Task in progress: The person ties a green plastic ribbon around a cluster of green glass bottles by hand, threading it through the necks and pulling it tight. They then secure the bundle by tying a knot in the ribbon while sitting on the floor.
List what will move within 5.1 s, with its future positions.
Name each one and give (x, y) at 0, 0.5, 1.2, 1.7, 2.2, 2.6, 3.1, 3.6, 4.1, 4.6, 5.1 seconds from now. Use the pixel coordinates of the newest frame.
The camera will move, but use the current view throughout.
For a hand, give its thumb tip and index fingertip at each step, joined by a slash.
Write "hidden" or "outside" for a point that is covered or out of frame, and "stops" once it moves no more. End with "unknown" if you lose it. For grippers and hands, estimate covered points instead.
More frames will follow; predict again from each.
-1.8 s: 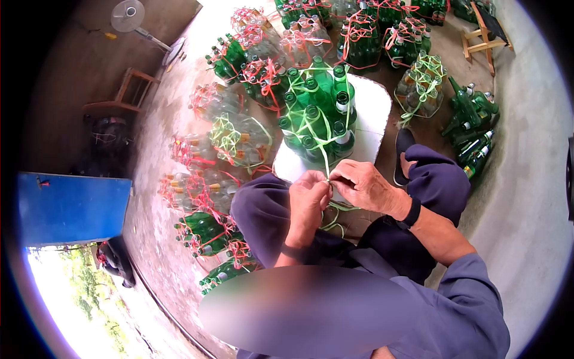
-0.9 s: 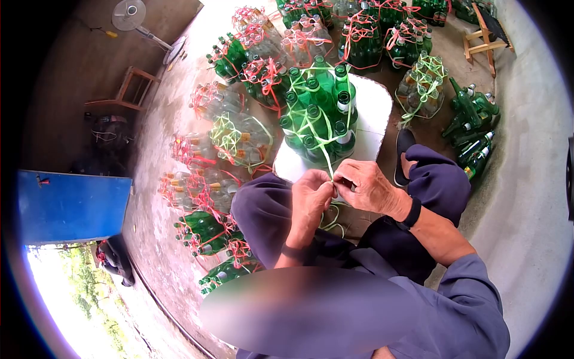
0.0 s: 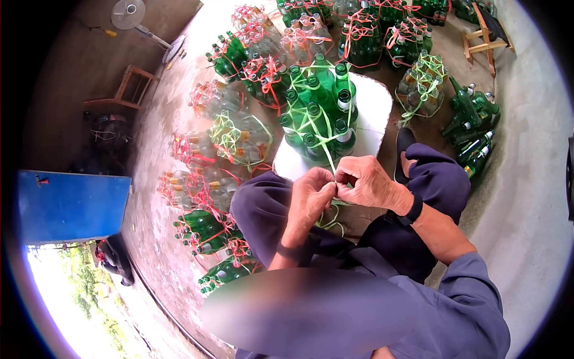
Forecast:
right hand: (339, 181)/(345, 177) (341, 178)/(347, 174) (343, 178)/(346, 174) (343, 178)/(349, 173) (341, 182)/(346, 175) (339, 179)/(343, 173) (340, 176)/(344, 172) (341, 181)/(346, 176) (339, 178)/(342, 173) (336, 178)/(336, 173) (338, 184)/(334, 177)

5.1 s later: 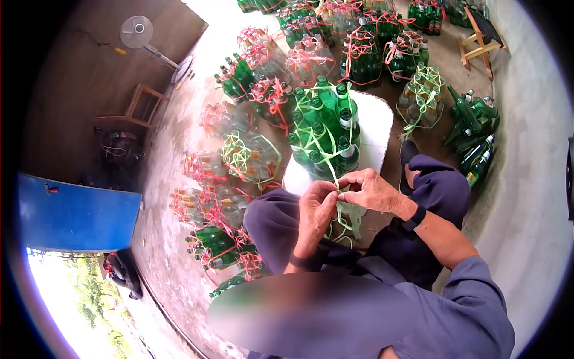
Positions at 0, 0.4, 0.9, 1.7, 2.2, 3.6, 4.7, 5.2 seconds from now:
right hand: (342, 195)/(338, 189) (345, 196)/(340, 189) (342, 186)/(343, 187) stops

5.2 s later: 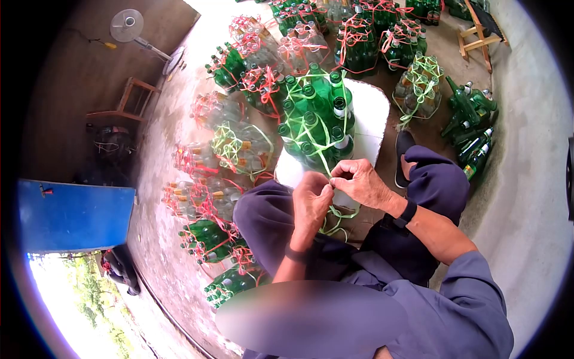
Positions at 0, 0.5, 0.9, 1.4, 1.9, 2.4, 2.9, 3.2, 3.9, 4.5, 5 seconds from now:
right hand: (334, 179)/(334, 177) (334, 180)/(337, 181) (335, 180)/(339, 181) (334, 178)/(337, 180) (335, 180)/(338, 180) (336, 178)/(339, 179) (334, 179)/(336, 182) (340, 168)/(342, 167) (337, 184)/(339, 180) (335, 183)/(335, 178) (337, 186)/(332, 180)

